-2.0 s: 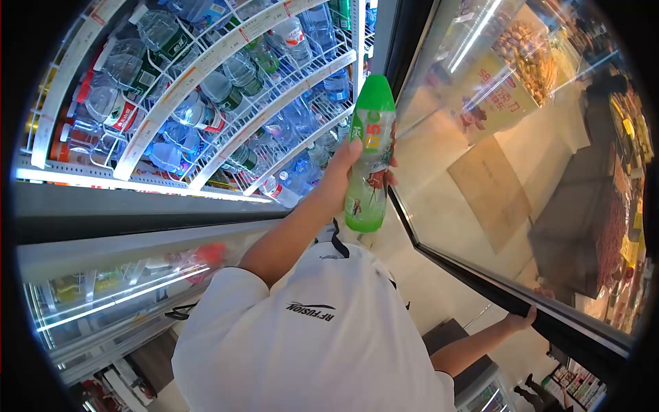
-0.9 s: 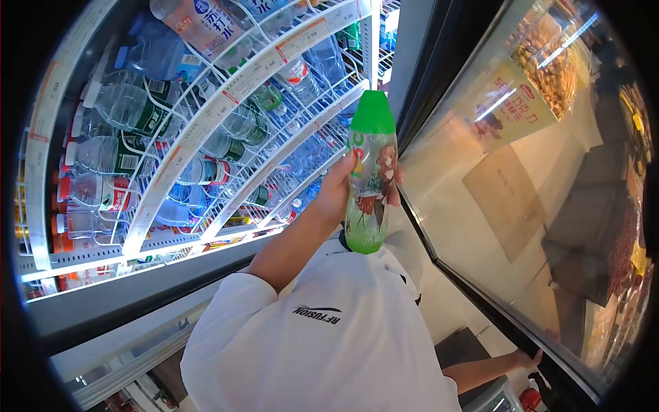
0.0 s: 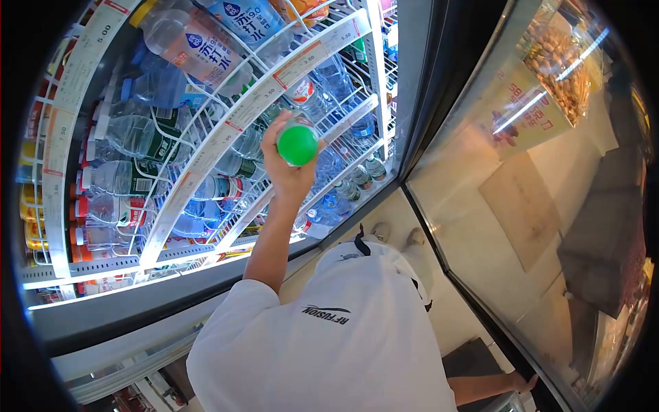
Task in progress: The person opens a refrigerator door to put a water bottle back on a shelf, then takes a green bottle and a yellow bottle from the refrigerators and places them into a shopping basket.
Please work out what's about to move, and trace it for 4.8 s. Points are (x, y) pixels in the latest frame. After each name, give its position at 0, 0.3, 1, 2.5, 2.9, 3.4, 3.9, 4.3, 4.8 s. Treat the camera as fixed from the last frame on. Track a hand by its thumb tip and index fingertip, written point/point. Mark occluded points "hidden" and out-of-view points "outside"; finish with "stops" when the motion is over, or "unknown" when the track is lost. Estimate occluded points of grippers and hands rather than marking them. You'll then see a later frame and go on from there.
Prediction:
green drink bottle with green cap: (298, 140) (277, 117) (283, 116) (276, 118) stops
glass refrigerator door: (530, 211) (530, 202) (516, 225) (519, 226) (540, 225) (553, 281) (512, 335) (354, 410) (207, 272)
left hand: (319, 141)/(286, 120) (300, 120)/(257, 110) (281, 93)/(262, 89) (362, 217)/(342, 193) (322, 306)/(316, 299) (329, 326)/(319, 316) (290, 320)/(283, 308) (274, 339)/(270, 334) (284, 344)/(280, 340)
right hand: (542, 369)/(553, 361) (543, 368)/(554, 359) (540, 374)/(550, 367) (536, 377)/(551, 361) (533, 381)/(552, 362) (496, 403)/(523, 394) outside/(447, 408) outside/(304, 409) (210, 352)/(215, 346)

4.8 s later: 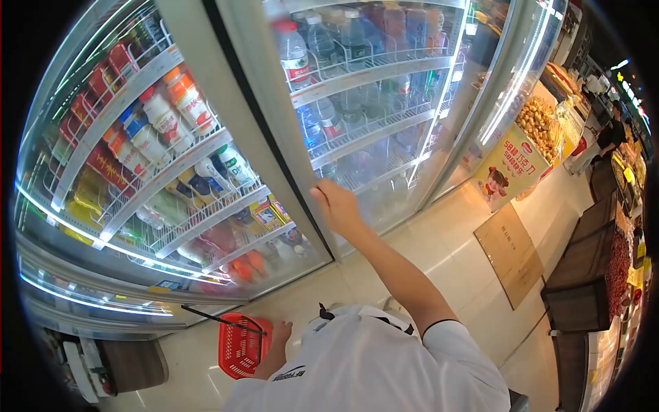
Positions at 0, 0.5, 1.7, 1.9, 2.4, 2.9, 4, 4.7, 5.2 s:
red shopping basket with black handle: (244, 345) (244, 345) (244, 345) (244, 345) (244, 342) (251, 345) (279, 335) (307, 320) (324, 306)
left hand: (292, 323)/(285, 320) (308, 302)/(302, 301) (278, 349)/(276, 352) (253, 352)/(249, 357) (194, 300)/(203, 304) (224, 316)/(226, 321) (341, 318)/(337, 322) (381, 304)/(374, 308) (399, 284)/(392, 289)
right hand: (317, 189)/(320, 189) (384, 251)/(386, 254) (381, 278)/(383, 280) (403, 307)/(404, 309) (392, 304)/(396, 303) (409, 335)/(413, 336) (466, 351)/(463, 352) (476, 335)/(478, 333) (476, 317)/(475, 320)

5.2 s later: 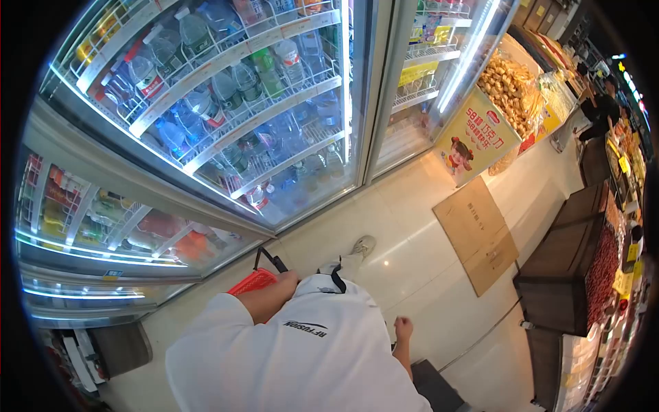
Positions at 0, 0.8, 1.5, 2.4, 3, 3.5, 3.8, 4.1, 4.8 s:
red shopping basket with black handle: (253, 286) (280, 255) (337, 238) (375, 196) (384, 189) (401, 196) stops
left hand: (296, 275)/(293, 279) (327, 226)/(328, 228) (376, 208)/(378, 212) (373, 180)/(374, 185) (391, 178)/(391, 183) (443, 181)/(433, 185) (445, 195)/(433, 194) (455, 192)/(447, 195) (459, 237)/(453, 244)
right hand: (401, 316)/(400, 319) (441, 207)/(440, 208) (485, 242)/(483, 245) (474, 193)/(473, 196) (465, 177)/(466, 180) (463, 162)/(455, 150) (466, 185)/(452, 180) (464, 191)/(452, 189) (467, 206)/(463, 200)

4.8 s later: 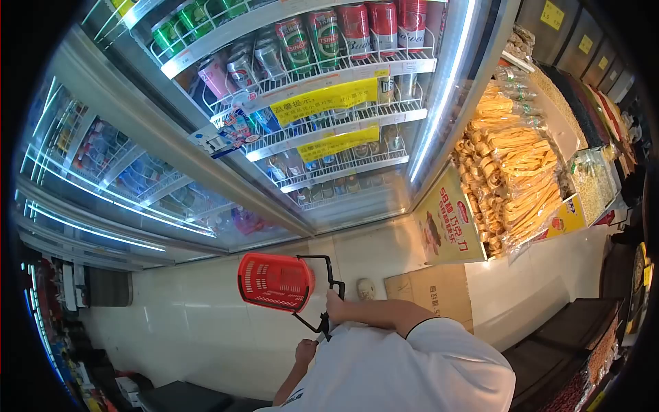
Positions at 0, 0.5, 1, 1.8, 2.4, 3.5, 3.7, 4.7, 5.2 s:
red shopping basket with black handle: (276, 282) (271, 294) (288, 305) (290, 306) (311, 292) (282, 287) (271, 285) (264, 269) (255, 266)
left hand: (318, 342)/(313, 344) (316, 351)/(312, 350) (333, 408)/(333, 409) (315, 395)/(315, 396) (276, 363)/(276, 364) (235, 349)/(237, 350) (227, 347)/(229, 349) (201, 300)/(203, 301) (202, 297)/(203, 296)
right hand: (339, 320)/(342, 311) (353, 311)/(356, 306) (368, 316)/(375, 307) (371, 323)/(384, 310) (389, 318)/(402, 308) (304, 301)/(312, 307) (283, 300)/(290, 304) (255, 300)/(260, 297) (237, 292)/(246, 296)

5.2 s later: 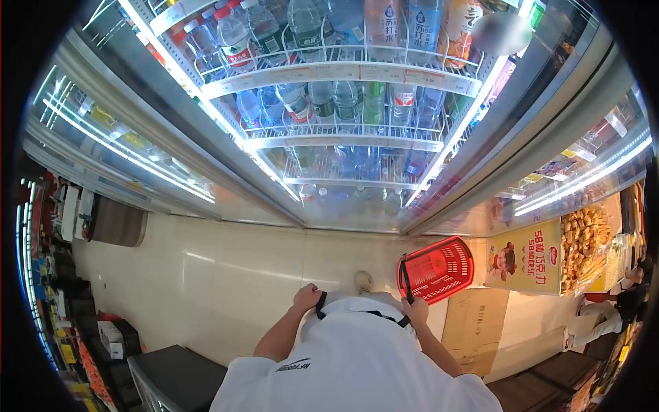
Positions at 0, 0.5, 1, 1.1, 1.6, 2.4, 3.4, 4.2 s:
red shopping basket with black handle: (437, 271) (408, 274) (383, 287) (378, 288) (376, 282) (396, 272) (400, 249) (386, 269)
left hand: (320, 291)/(315, 289) (274, 310)/(273, 309) (233, 325)/(233, 327) (236, 322)/(236, 324) (264, 290)/(264, 287) (296, 288)/(305, 283) (267, 289)/(265, 286) (236, 292)/(236, 288)
right hand: (404, 297)/(409, 302) (365, 287)/(373, 289) (346, 308)/(354, 305) (341, 309)/(347, 307) (337, 296)/(341, 301) (340, 306)/(354, 301) (354, 271)/(362, 271) (339, 297)/(346, 293)

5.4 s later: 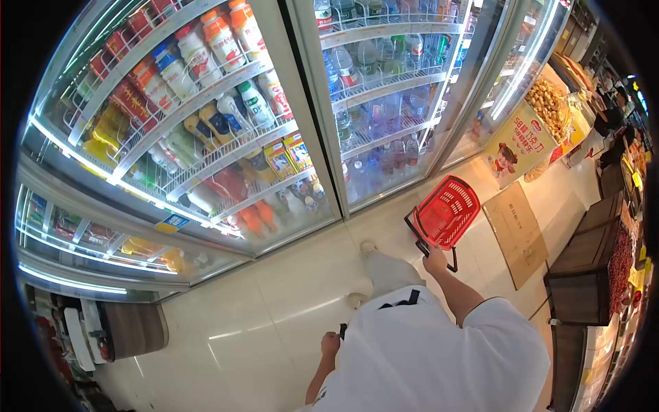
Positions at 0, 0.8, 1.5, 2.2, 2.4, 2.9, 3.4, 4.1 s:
red shopping basket with black handle: (447, 213) (443, 178) (440, 163) (436, 175) (431, 182) (420, 212) (407, 244) (355, 297)
left hand: (336, 333)/(335, 334) (338, 281)/(334, 281) (338, 242)/(333, 243) (305, 221)/(302, 220) (302, 227)/(300, 227) (299, 265)/(297, 263) (279, 325)/(277, 325) (245, 373)/(244, 372)
right hand: (426, 258)/(429, 248) (400, 225)/(406, 229) (408, 207)/(412, 200) (387, 224)/(397, 213) (381, 232)/(392, 220) (372, 272)/(380, 260) (363, 311)/(371, 294) (320, 340)/(330, 333)

